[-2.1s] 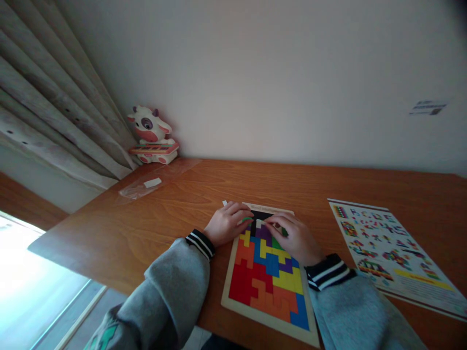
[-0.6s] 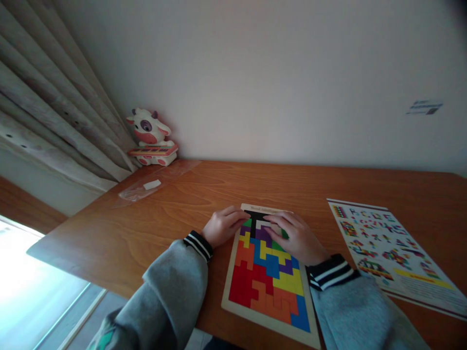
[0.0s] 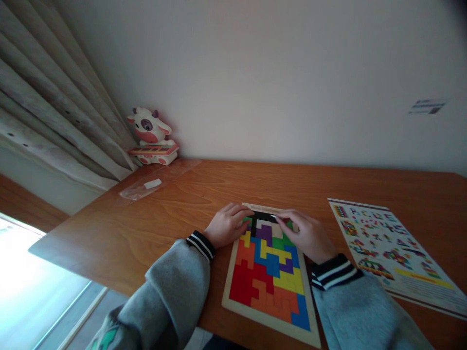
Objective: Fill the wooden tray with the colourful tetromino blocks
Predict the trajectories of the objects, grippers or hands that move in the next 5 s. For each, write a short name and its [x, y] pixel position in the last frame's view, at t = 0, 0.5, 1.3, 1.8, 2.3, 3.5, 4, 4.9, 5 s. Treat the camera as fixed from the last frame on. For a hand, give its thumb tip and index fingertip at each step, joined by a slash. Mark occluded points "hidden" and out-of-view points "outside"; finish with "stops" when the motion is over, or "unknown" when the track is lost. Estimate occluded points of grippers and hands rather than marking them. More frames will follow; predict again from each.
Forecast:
small white block: hidden hidden [233, 213] [240, 209] [265, 225] [276, 229] stops
small white block: [230, 216] [230, 216] [230, 216] [230, 216] [230, 216] [229, 217] [247, 217] [282, 218] [280, 225]
left hand: [250, 223]/[254, 216] [241, 216]/[243, 214] [235, 213]/[237, 214] [242, 214]/[243, 205] [261, 239]/[270, 230] [231, 218]/[232, 217] [233, 213]/[236, 211] [252, 220]/[256, 215] [249, 219]/[254, 215]
right hand: [280, 221]/[276, 219] [284, 223]/[280, 223] [282, 228]/[275, 229] [279, 225]/[272, 223] [272, 224]/[267, 222] [283, 223]/[279, 223] [284, 219]/[281, 219] [285, 218]/[282, 216] [282, 221]/[279, 221]

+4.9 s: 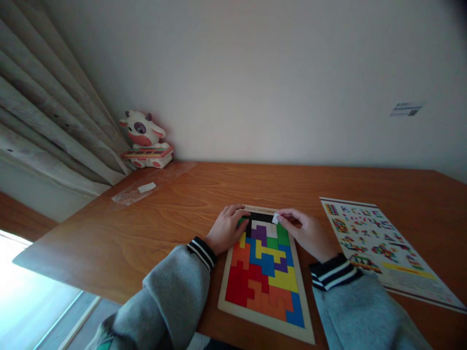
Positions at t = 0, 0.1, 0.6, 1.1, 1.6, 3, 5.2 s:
small white block: [276, 218] [274, 225] [273, 208] stops
left hand: [247, 221]/[251, 216] [244, 220]/[249, 216] [240, 220]/[251, 219] [232, 213]/[235, 209] [230, 221]/[231, 217] [227, 186]/[220, 179] [234, 190]/[230, 182]
right hand: [279, 217]/[276, 217] [276, 221]/[274, 221] [278, 217]/[275, 217] [304, 219]/[298, 212] [306, 241]/[298, 228] [295, 188]/[299, 184] unknown

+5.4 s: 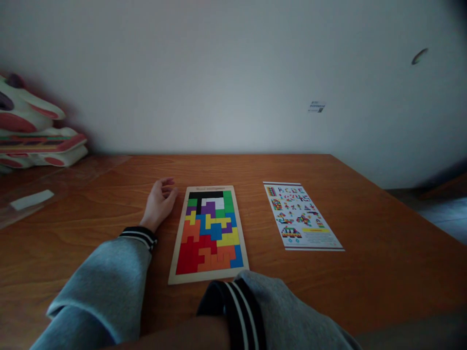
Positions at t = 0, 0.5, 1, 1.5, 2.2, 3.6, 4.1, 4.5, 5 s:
wooden puzzle tray: [210, 228] [210, 228] [210, 228] [210, 228] [221, 205] [170, 223] [182, 205] [228, 196] [229, 193]
set of colourful tetromino blocks: [210, 229] [210, 229] [210, 229] [210, 229] [217, 207] hidden [91, 255] stops
bunch of red blocks: [193, 254] [193, 254] [193, 254] [193, 254] [202, 230] hidden [86, 295] stops
small white block: [219, 202] [219, 202] [219, 202] [219, 202] [215, 181] hidden hidden hidden hidden
small white block: [222, 201] [222, 201] [222, 201] [222, 201] [218, 179] hidden hidden hidden hidden
left hand: [177, 188]/[172, 180] [176, 189]/[171, 180] [183, 205]/[183, 198] [188, 286]/[201, 215] [204, 259]/[200, 202] [123, 212]/[127, 225] [114, 211]/[135, 205] [195, 234]/[195, 205] [215, 226]/[223, 206]

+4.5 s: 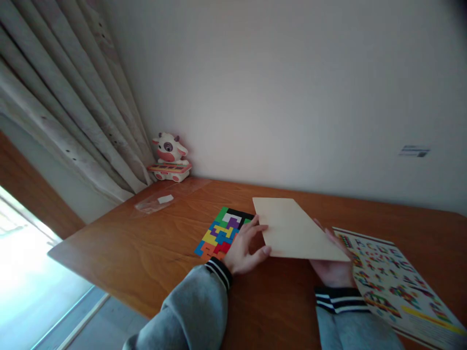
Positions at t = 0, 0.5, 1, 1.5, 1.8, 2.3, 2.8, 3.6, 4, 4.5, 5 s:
wooden puzzle tray: [290, 229] [296, 227] [284, 234] [287, 252] [278, 258] [278, 259] [270, 254] [279, 243] [281, 244] [283, 248] [283, 248]
bunch of red blocks: [223, 251] [223, 251] [223, 251] [223, 251] [223, 251] [223, 251] [222, 259] [228, 257] [235, 253] stops
left hand: [270, 252]/[267, 228] [288, 250]/[292, 236] [253, 224]/[263, 223] [252, 227]/[259, 225] [230, 228]/[235, 225] [220, 276]/[224, 233] [227, 272]/[226, 234] [244, 237]/[244, 223] [246, 234]/[242, 219] [245, 236]/[242, 219] [241, 231]/[243, 220]

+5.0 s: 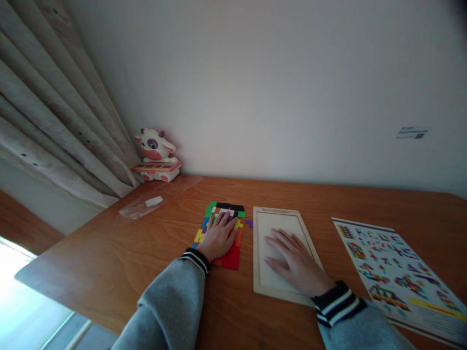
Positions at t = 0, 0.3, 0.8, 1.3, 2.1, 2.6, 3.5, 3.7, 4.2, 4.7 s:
bunch of red blocks: [231, 259] [233, 262] [233, 249] [232, 250] [227, 253] [227, 253] stops
left hand: [237, 230]/[238, 219] [247, 239]/[254, 227] [243, 260]/[245, 231] [236, 266]/[239, 235] [227, 269]/[232, 243] [231, 258]/[235, 249] [231, 254]/[235, 246] [233, 254]/[236, 247] [233, 267]/[238, 242] [236, 264]/[240, 249]
right hand: [268, 260]/[265, 240] [268, 259]/[265, 240] [268, 260]/[265, 244] [267, 263]/[263, 255] [237, 262]/[235, 253] [240, 263]/[236, 251] [243, 259]/[238, 246] [243, 259]/[239, 246] [243, 260]/[241, 245] [245, 257]/[244, 243]

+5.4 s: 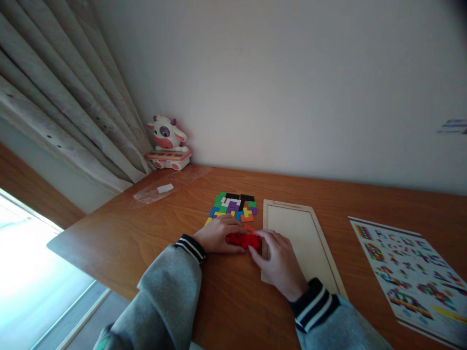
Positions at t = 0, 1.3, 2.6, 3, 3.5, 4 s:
bunch of red blocks: [244, 240] [245, 240] [244, 241] [239, 238] [234, 236] [234, 239]
left hand: [244, 253]/[249, 235] [248, 255]/[256, 233] [246, 261]/[252, 229] [241, 265]/[249, 228] [235, 250]/[237, 230] [234, 247]/[239, 234]
right hand: [255, 247]/[254, 235] [255, 245]/[256, 234] [255, 246]/[255, 234] [247, 246]/[246, 232] [247, 242]/[243, 231] [251, 239]/[249, 227]

